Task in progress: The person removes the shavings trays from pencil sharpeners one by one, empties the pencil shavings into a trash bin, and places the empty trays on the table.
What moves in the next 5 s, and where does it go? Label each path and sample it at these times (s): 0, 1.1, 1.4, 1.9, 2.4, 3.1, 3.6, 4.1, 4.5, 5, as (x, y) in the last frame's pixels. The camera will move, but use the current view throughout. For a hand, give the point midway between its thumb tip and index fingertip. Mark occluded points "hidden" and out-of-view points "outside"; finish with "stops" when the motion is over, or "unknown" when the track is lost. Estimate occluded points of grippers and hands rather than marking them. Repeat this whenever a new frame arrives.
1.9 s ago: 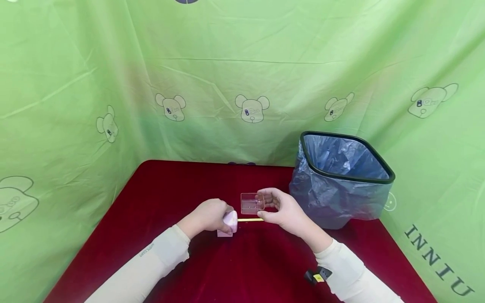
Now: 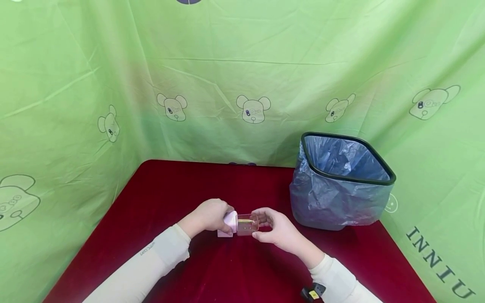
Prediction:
clear plastic shavings tray: (248, 224) (249, 233) (250, 234) (250, 236) (249, 241) (248, 245) (248, 248) stops
right hand: (257, 226) (259, 235) (260, 236) (260, 238) (259, 242) (258, 246) (258, 249) (259, 251) (261, 252) (262, 253)

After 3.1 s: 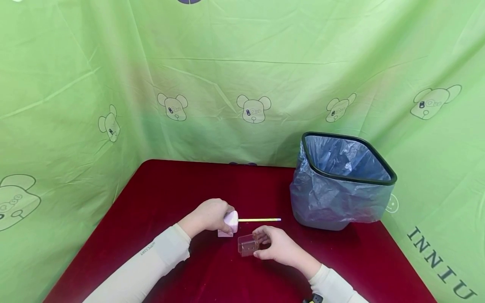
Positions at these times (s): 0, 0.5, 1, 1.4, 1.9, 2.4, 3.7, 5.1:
right hand: (258, 246) (258, 248) (259, 251) (261, 252) (263, 253) stops

